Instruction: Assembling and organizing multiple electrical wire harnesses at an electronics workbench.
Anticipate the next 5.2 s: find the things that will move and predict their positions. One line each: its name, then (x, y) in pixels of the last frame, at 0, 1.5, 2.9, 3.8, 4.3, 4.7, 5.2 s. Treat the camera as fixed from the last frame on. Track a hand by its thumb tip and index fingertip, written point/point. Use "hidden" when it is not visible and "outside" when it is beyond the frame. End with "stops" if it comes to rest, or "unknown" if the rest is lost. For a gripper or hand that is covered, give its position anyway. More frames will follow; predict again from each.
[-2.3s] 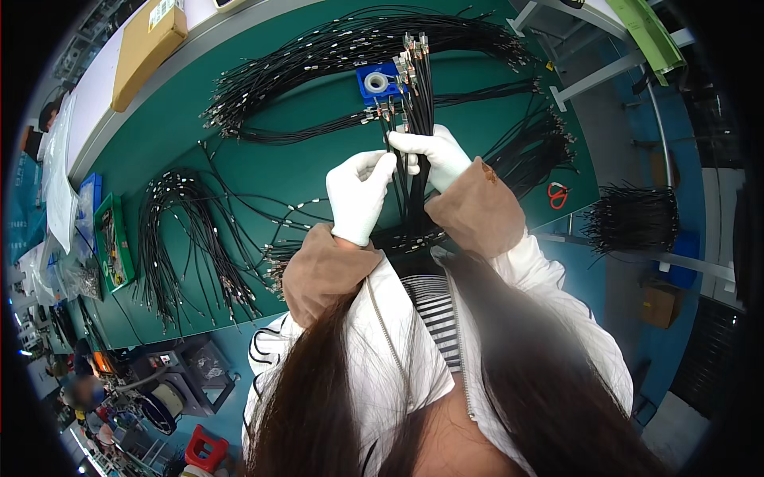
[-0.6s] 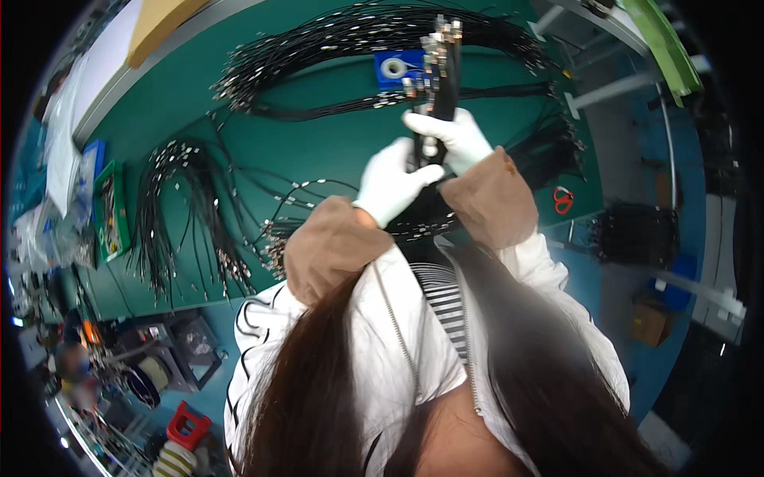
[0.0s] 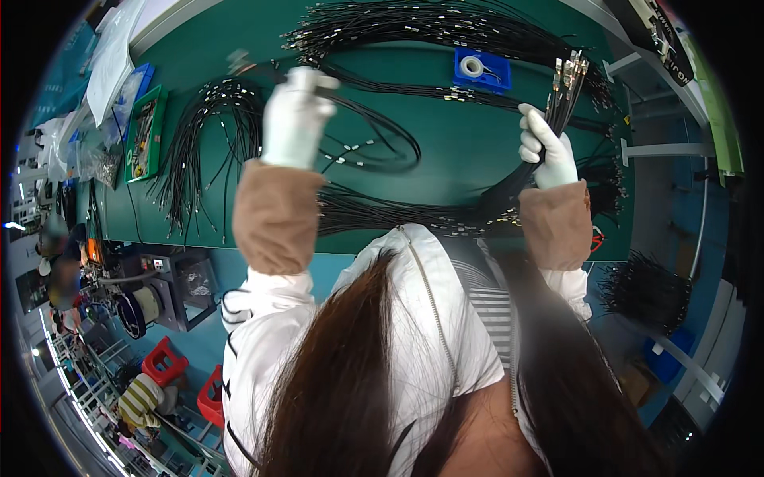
large bundle of black wires with metal terminals: (501, 200) (503, 198) (439, 130) (440, 206) (429, 211) (425, 211) (474, 172)
small bunch of black wires with metal terminals: (380, 123) (392, 128) hidden (224, 140) hidden hidden hidden
left hand: (309, 71)/(328, 87) (341, 137)/(340, 125) (430, 188)/(412, 195) (209, 162)/(200, 164) (214, 178)/(208, 187) (242, 169)/(227, 157) (331, 169)/(308, 119)
right hand: (535, 114)/(521, 108) (589, 129)/(584, 147) (415, 154)/(407, 138) (472, 134)/(486, 118) (476, 136)/(490, 122) (478, 131)/(484, 123) (472, 88)/(469, 87)

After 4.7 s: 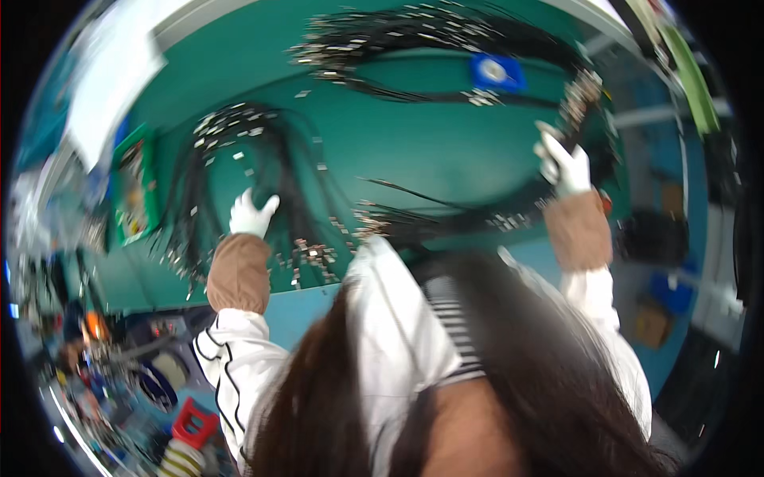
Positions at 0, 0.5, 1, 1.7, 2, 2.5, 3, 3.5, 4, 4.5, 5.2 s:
large bundle of black wires with metal terminals: (507, 212) (566, 175) (535, 180) (568, 186) (569, 163) (548, 160) (554, 158) (570, 160) (565, 158) (568, 164) (563, 166)
left hand: (272, 203)/(248, 193) (419, 186)/(383, 136) (512, 127)/(516, 137) (453, 171)/(486, 190) (358, 123)/(374, 134) (363, 115)/(375, 125) (429, 130)/(405, 134) (588, 159)/(580, 134) (569, 134)/(566, 128) (582, 151)/(575, 139) (573, 135)/(571, 131)
right hand: (548, 138)/(542, 128) (566, 108)/(554, 105) (556, 189)/(554, 179) (587, 138)/(583, 135) (626, 141)/(623, 143) (640, 151)/(636, 159) (653, 126)/(643, 128) (559, 154)/(550, 138) (565, 162)/(559, 140) (562, 165)/(556, 147) (562, 162)/(557, 160)

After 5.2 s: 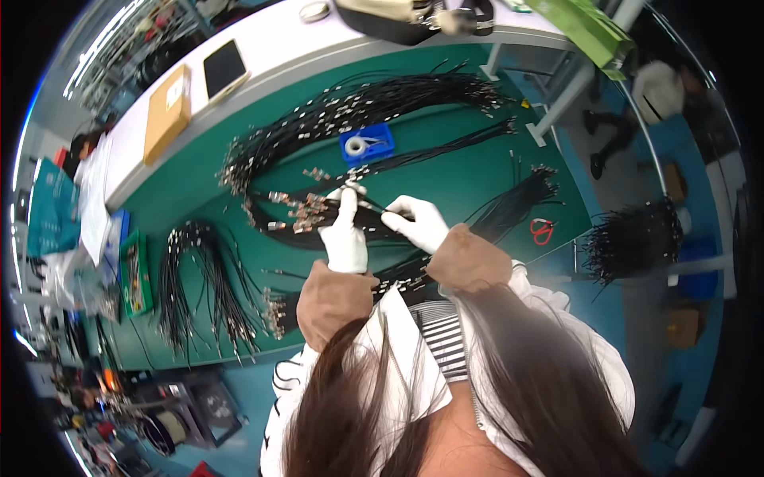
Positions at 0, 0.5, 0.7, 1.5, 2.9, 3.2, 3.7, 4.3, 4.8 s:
large bundle of black wires with metal terminals: (375, 224) (405, 240) (408, 240) (410, 241) (407, 232) (407, 235) (407, 236) (413, 233) (414, 230)
left hand: (352, 193)/(355, 189) (389, 216)/(389, 216) (394, 217)/(393, 218) (396, 219)/(394, 221) (373, 205)/(381, 205) (377, 204)/(386, 215) (378, 207)/(387, 215) (399, 216)/(395, 205) (403, 213)/(398, 210)
right hand: (386, 219)/(388, 217) (384, 201)/(382, 197) (390, 201)/(391, 202) (394, 196)/(393, 199) (401, 209)/(401, 210) (408, 219)/(407, 217) (409, 222)/(407, 218) (389, 211)/(389, 199) (391, 195)/(392, 199)

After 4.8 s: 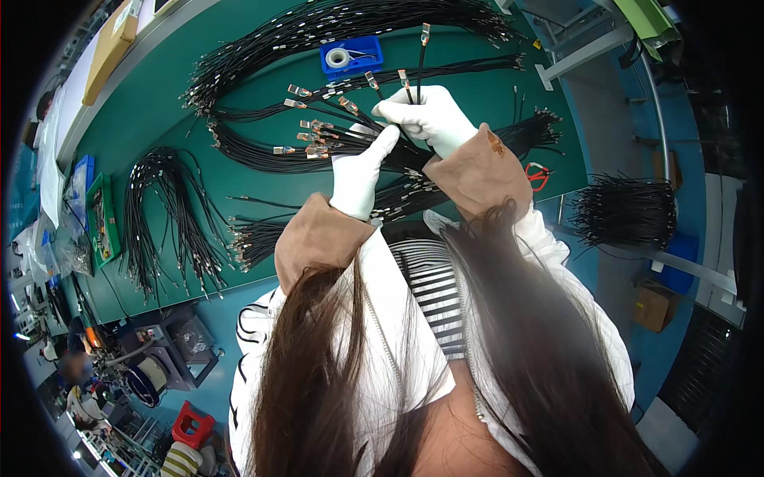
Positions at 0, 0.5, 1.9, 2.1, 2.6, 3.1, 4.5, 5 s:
left hand: (394, 134)/(388, 129) (388, 133)/(381, 125) (407, 140)/(402, 138) (409, 142)/(402, 130) (408, 143)/(396, 137) (408, 141)/(398, 133) (398, 133)/(396, 128) (395, 135)/(393, 131)
right hand: (382, 111)/(382, 116) (384, 107)/(387, 112) (404, 75)/(398, 86) (381, 128)/(381, 125) (385, 117)/(389, 118) (382, 125)/(383, 119) (405, 111)/(410, 111) (407, 110)/(405, 120)

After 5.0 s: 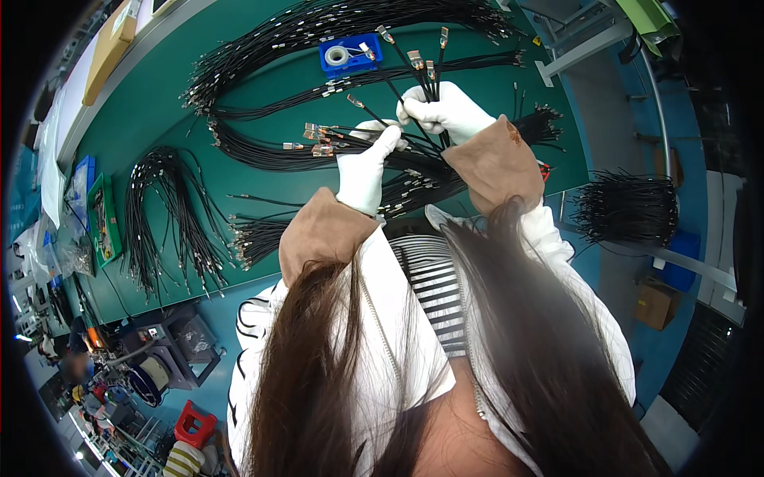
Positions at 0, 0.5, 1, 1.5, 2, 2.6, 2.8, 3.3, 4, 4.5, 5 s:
left hand: (394, 132)/(392, 127) (395, 131)/(391, 127) (391, 132)/(389, 124) (393, 130)/(390, 127) (403, 132)/(402, 128) (416, 143)/(416, 119) (412, 143)/(414, 123) (406, 133)/(400, 131) (408, 129)/(405, 117) (409, 125)/(407, 129) (411, 126)/(401, 128)
right hand: (406, 107)/(404, 117) (407, 101)/(405, 112) (385, 122)/(383, 120) (394, 103)/(395, 109) (383, 117)/(378, 119) (386, 132)/(385, 126) (385, 130)/(387, 125) (398, 101)/(397, 98) (392, 116)/(393, 115) (394, 103)/(399, 114) (401, 103)/(394, 104)

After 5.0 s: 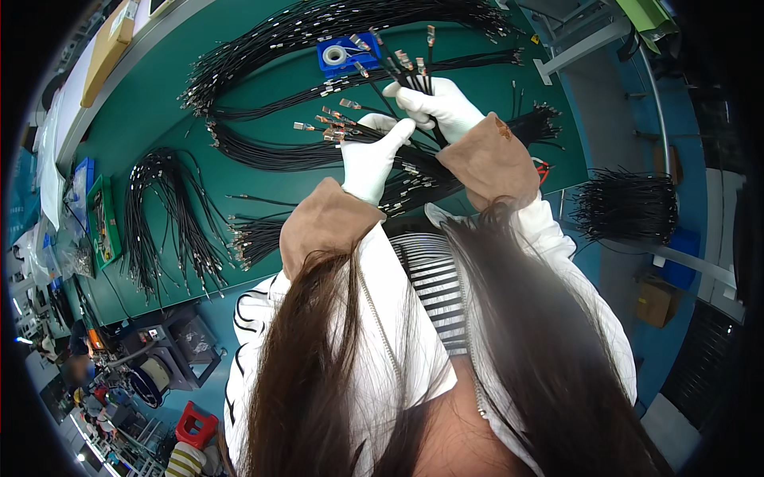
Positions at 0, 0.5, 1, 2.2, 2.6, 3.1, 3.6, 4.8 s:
right hand: (399, 101)/(392, 102) (390, 119)/(395, 113) (400, 104)/(401, 108) (401, 98)/(399, 109) (395, 94)/(396, 102) (391, 110)/(395, 113) (395, 102)/(401, 112) (398, 99)/(387, 104)

